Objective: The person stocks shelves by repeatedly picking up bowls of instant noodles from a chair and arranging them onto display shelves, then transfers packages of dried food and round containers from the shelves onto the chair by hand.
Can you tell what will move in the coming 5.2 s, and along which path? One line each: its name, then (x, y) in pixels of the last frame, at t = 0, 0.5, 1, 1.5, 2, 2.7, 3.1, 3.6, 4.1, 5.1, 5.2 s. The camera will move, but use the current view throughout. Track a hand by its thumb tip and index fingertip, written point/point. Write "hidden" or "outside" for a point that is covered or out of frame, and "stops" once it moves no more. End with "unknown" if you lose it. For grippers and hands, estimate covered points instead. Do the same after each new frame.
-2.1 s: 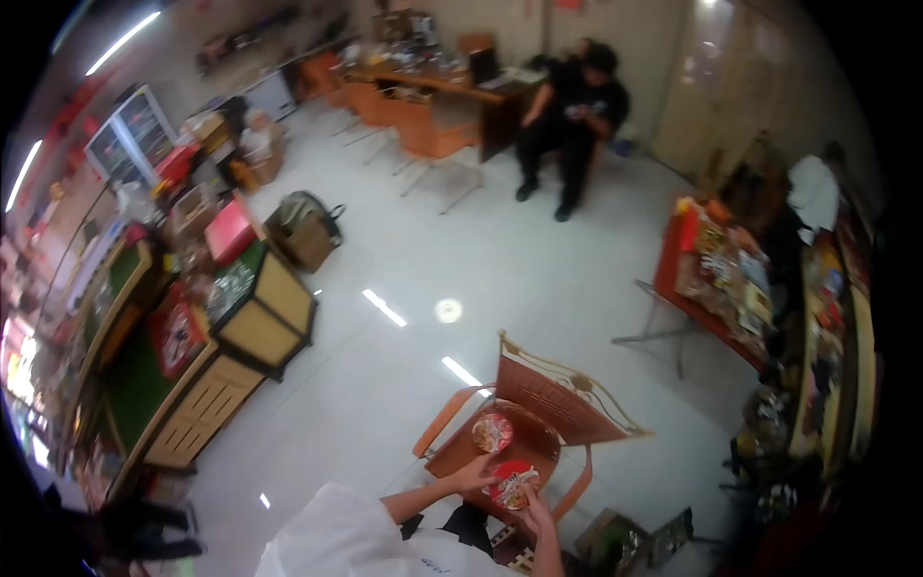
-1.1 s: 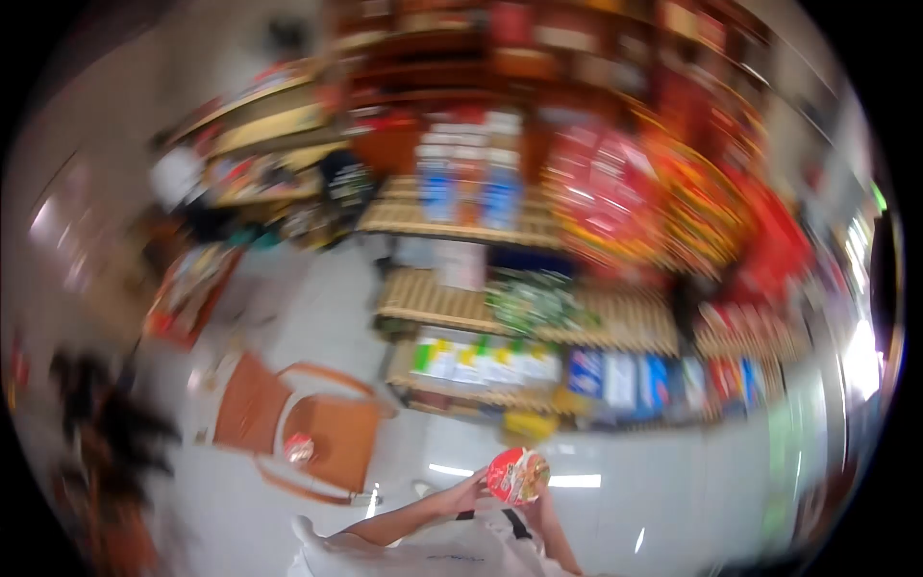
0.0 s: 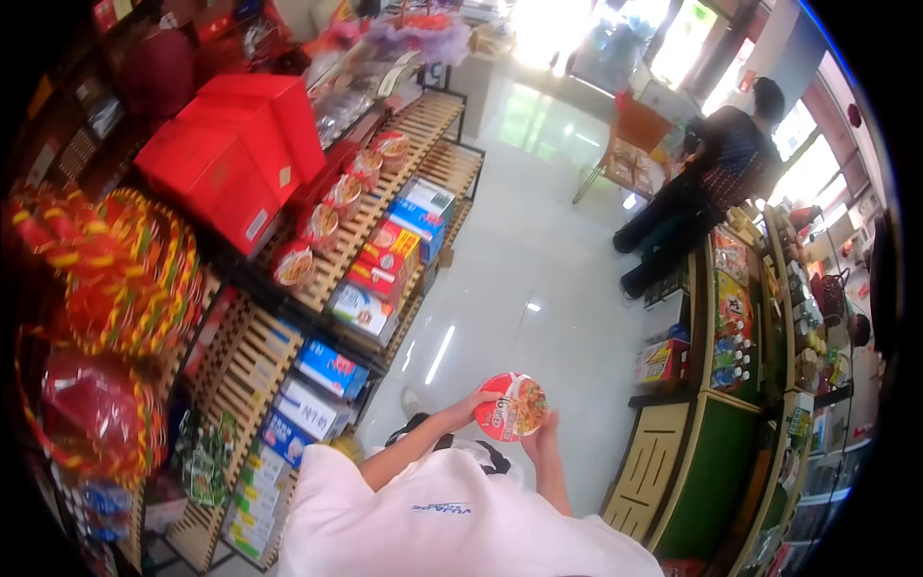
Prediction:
red instant noodle bowl: (511, 407) (448, 273) (410, 153) (395, 144) (390, 125) stops
left hand: (500, 393)/(511, 390) (430, 264)/(442, 268) (396, 166)/(401, 170) (383, 136)/(379, 143) (388, 251)/(379, 257) (499, 441)/(491, 439) (463, 524)/(460, 520) (459, 554)/(462, 550) outside outside outside
right hand: (560, 413)/(529, 391) (478, 258)/(467, 258) (434, 130)/(427, 133) (400, 136)/(397, 135) (388, 183)/(387, 203) (623, 395)/(787, 404) unknown

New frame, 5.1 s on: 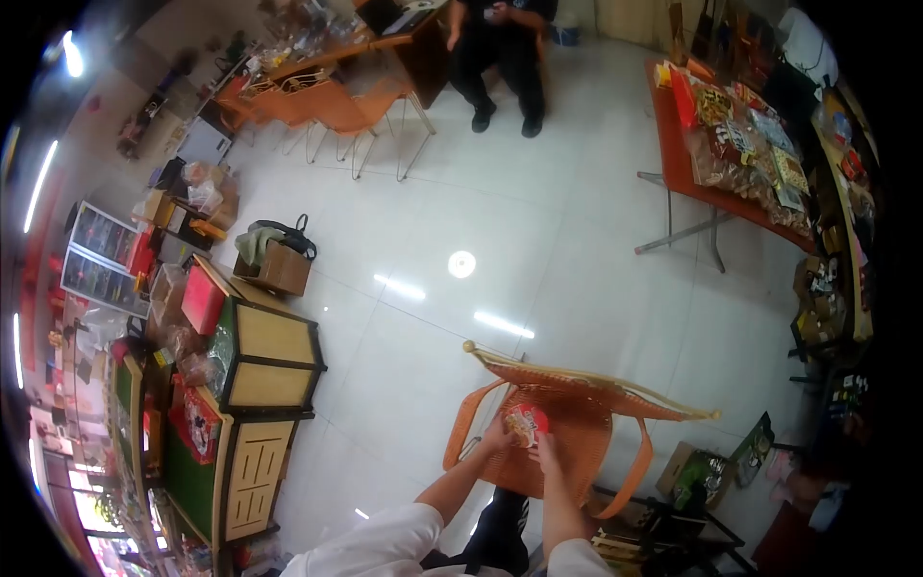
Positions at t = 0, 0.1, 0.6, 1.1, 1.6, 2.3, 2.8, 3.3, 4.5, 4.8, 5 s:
red instant noodle bowl: (525, 426) (526, 425) (525, 447) (471, 502) (405, 562) outside outside outside hidden hidden hidden
left hand: (516, 432)/(507, 411) (518, 432)/(512, 413) (508, 452)/(500, 439) (437, 515)/(438, 477) (362, 569)/(389, 543) outside outside outside outside outside outside
right hand: (538, 431)/(537, 432) (538, 430)/(537, 433) (545, 452)/(547, 457) (478, 530)/(492, 519) outside/(411, 565) outside outside outside unknown

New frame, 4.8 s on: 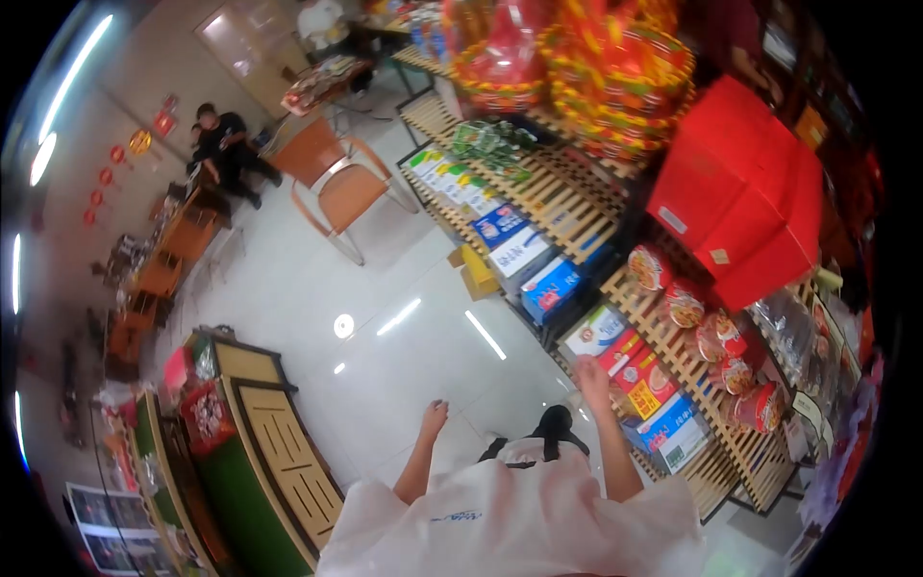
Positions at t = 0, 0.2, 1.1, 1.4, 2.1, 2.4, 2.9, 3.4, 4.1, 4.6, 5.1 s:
clear pack of dark dried food: (786, 332) (786, 332) (786, 332) (786, 332) (786, 332) (786, 332) (798, 323) (796, 323) (726, 400) (419, 321) (286, 282)
left hand: (447, 403)/(445, 400) (415, 441)/(417, 438) (382, 337)/(386, 339) (435, 265)/(438, 267) (527, 336)/(532, 344) (589, 328)/(604, 321) (785, 349)/(797, 309) (769, 341)/(791, 300) (681, 403)/(681, 352) (377, 350)/(393, 338) (239, 302)/(254, 279)
right hand: (581, 366)/(581, 357) (512, 343)/(513, 333) (488, 251)/(497, 242) (585, 329)/(597, 329) (616, 449)/(619, 448) (729, 390)/(744, 396) (803, 359)/(809, 377) (801, 353)/(806, 359) (750, 413)/(758, 382) (466, 310)/(456, 295) (316, 257)/(306, 237)

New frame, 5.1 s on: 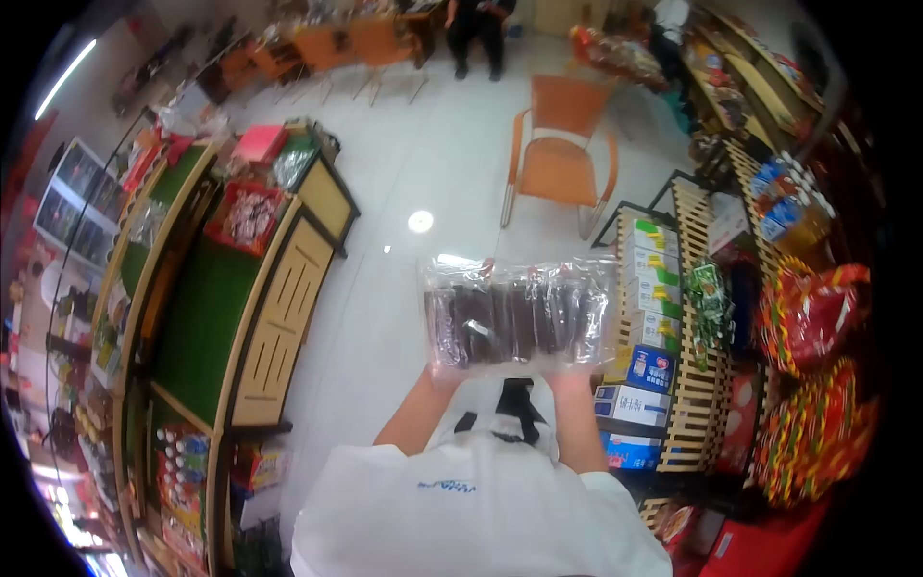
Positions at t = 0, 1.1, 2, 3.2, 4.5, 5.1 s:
clear pack of dark dried food: (519, 316) (580, 128) (563, 156) stops
left hand: (447, 287)/(486, 266) (557, 88)/(555, 86) (543, 127)/(544, 136) (475, 154)/(471, 161) (510, 324)/(512, 330) (543, 422)/(540, 414)
right hand: (567, 318)/(582, 289) (620, 138)/(602, 125) (592, 146)/(582, 149) (570, 194)/(566, 204) (379, 337)/(384, 340) (382, 431)/(383, 429)

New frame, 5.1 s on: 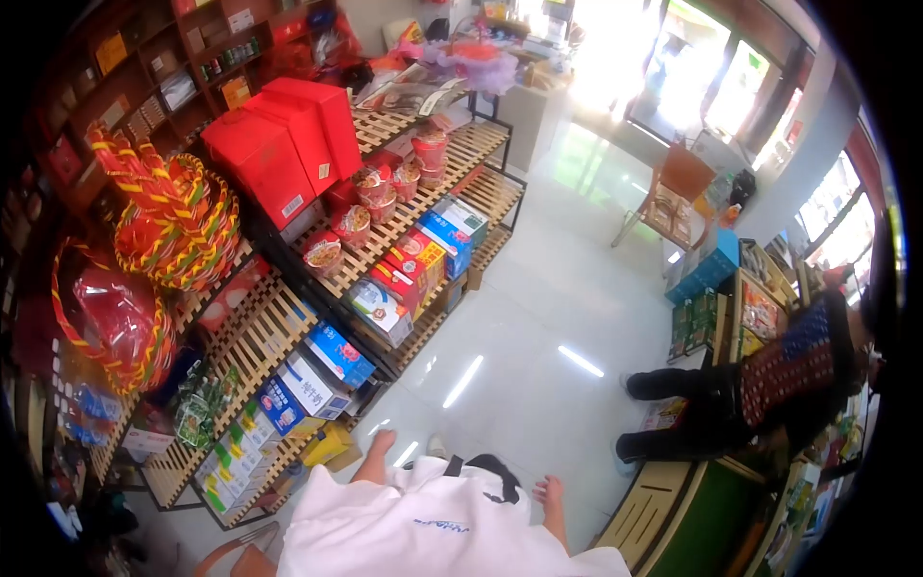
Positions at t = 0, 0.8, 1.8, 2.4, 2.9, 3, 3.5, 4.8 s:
duck wing packet with cream and red label: (404, 92) (404, 92) (404, 92) (432, 127) (506, 247) (533, 281) (598, 348) (323, 554)
left hand: (395, 432)/(394, 438) (462, 297)/(462, 302) (432, 116)/(427, 119) (441, 130)/(427, 145) (541, 254)/(519, 266) (570, 273)/(552, 289) (610, 329)/(600, 344) (317, 575)/(315, 566)
right hand: (545, 480)/(544, 480) (599, 261)/(594, 264) (462, 104)/(453, 112) (460, 123)/(446, 128) (523, 210)/(507, 224) (537, 242)/(526, 258) (573, 351)/(570, 360) (298, 550)/(305, 539)

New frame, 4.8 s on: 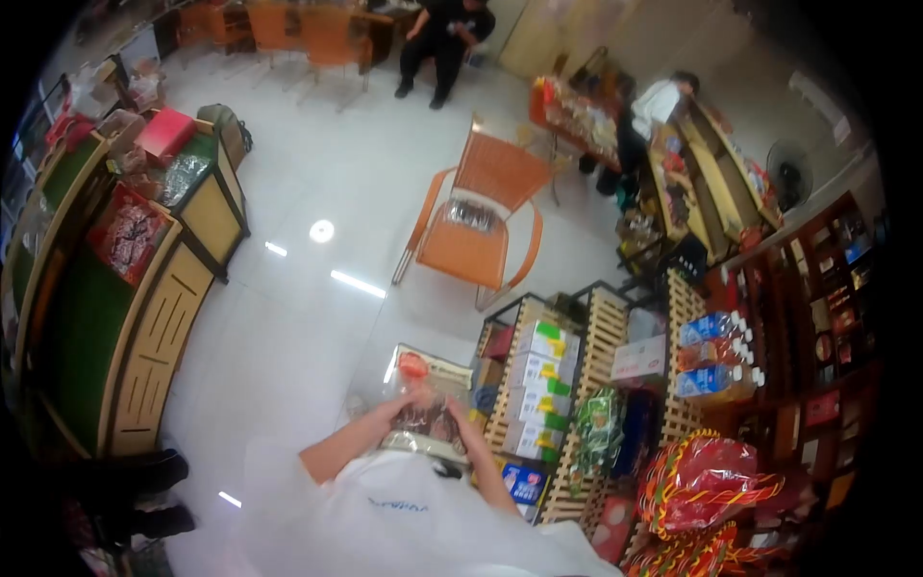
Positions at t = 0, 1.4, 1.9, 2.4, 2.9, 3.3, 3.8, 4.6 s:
duck wing packet with cream and red label: (427, 407) (470, 225) hidden hidden hidden hidden hidden hidden
left hand: (426, 398)/(431, 401) (461, 248)/(452, 248) (418, 377)/(411, 383) (471, 434)/(472, 434) (421, 503)/(422, 500) outside outside outside
right hand: (455, 408)/(450, 409) (505, 237)/(505, 243) (418, 238)/(416, 240) (353, 343)/(352, 341) (243, 404)/(247, 401) (242, 544)/(244, 540) (211, 500)/(211, 492) outside

